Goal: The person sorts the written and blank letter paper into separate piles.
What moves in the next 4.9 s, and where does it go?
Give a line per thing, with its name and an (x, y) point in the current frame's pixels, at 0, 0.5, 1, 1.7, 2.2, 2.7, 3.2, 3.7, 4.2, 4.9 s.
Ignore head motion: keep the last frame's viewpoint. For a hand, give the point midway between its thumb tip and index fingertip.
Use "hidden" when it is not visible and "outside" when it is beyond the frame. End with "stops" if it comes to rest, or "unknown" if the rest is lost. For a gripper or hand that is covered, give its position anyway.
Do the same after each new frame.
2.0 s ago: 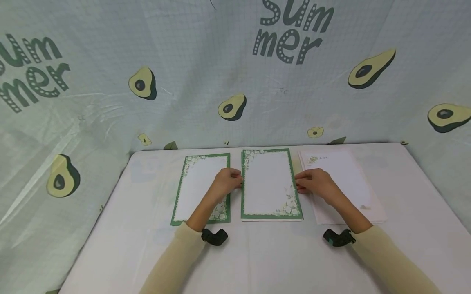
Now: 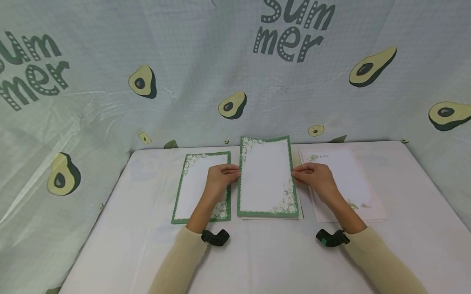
green floral-bordered letter paper: (266, 176) (262, 170) (257, 166) (251, 164) (246, 164) (238, 165) (232, 167) (224, 169) (216, 171) (210, 173)
left hand: (237, 171) (231, 168) (227, 166) (220, 165) (214, 165) (208, 166) (201, 167) (193, 168) (186, 170) (180, 171)
right hand: (290, 172) (287, 167) (282, 163) (277, 161) (271, 161) (264, 162) (258, 164) (250, 167) (243, 169) (235, 171)

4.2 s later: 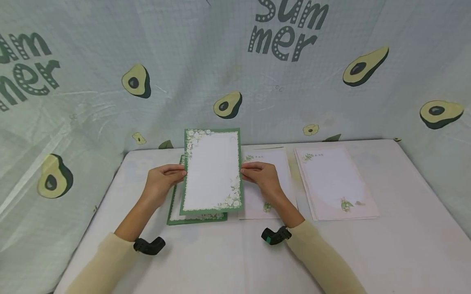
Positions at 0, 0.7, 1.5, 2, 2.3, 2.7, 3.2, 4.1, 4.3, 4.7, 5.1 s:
green floral-bordered letter paper: (212, 171) (205, 173) (196, 176) (196, 178) (197, 180) (199, 182) stops
left hand: (181, 170) (175, 171) (169, 175) (170, 177) (170, 179) (172, 178) (174, 179) (173, 180) (171, 179) (185, 179) (211, 180)
right hand: (238, 169) (231, 171) (222, 173) (222, 175) (222, 177) (222, 176) (222, 178) (226, 179) (240, 177) (272, 176) (296, 174)

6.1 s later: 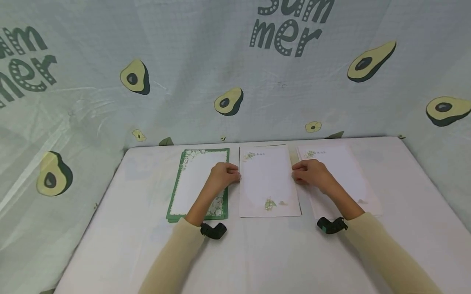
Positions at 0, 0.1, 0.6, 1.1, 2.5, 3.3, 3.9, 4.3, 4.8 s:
pink letter paper with writing: (267, 180) (268, 181) (267, 180) (266, 179) (269, 169) (278, 167) (284, 165) (289, 165) (299, 165)
left hand: (236, 172) (237, 173) (238, 171) (238, 170) (238, 165) (246, 162) (251, 161) (256, 161) (265, 160)
right hand: (290, 171) (290, 171) (289, 169) (285, 166) (293, 158) (303, 158) (309, 158) (315, 157) (327, 157)

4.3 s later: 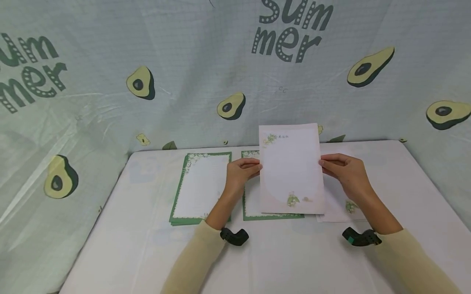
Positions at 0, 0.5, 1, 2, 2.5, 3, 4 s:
pink letter paper with writing: (291, 167) (300, 168) (311, 168) (328, 170) (332, 169) (337, 170) (340, 174)
left hand: (258, 164) (267, 162) (276, 163) (290, 164) (294, 164) (298, 165) (303, 168)
right hand: (316, 160) (328, 160) (341, 161) (359, 163) (363, 162) stops

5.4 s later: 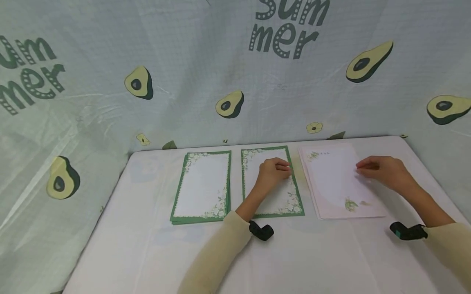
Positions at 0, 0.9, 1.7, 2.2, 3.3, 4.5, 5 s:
green floral-bordered letter paper: (270, 181) (270, 181) (270, 181) (267, 180) (264, 175) (251, 168) (242, 166)
left hand: (287, 170) (236, 174) (238, 173) (239, 171) (234, 168) (218, 165) (209, 163)
right hand: (354, 170) (299, 173) (291, 170) (287, 169) (283, 163) (273, 157) (266, 157)

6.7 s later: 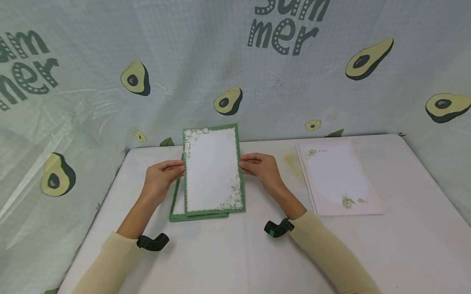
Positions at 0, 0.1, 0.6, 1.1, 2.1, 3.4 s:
green floral-bordered letter paper: (213, 169) (211, 169) (203, 176) (199, 177) (201, 179) (201, 182)
left hand: (181, 165) (181, 165) (174, 170) (171, 170) (176, 170) (176, 175)
right hand: (237, 161) (236, 161) (228, 167) (223, 167) (225, 171) (225, 172)

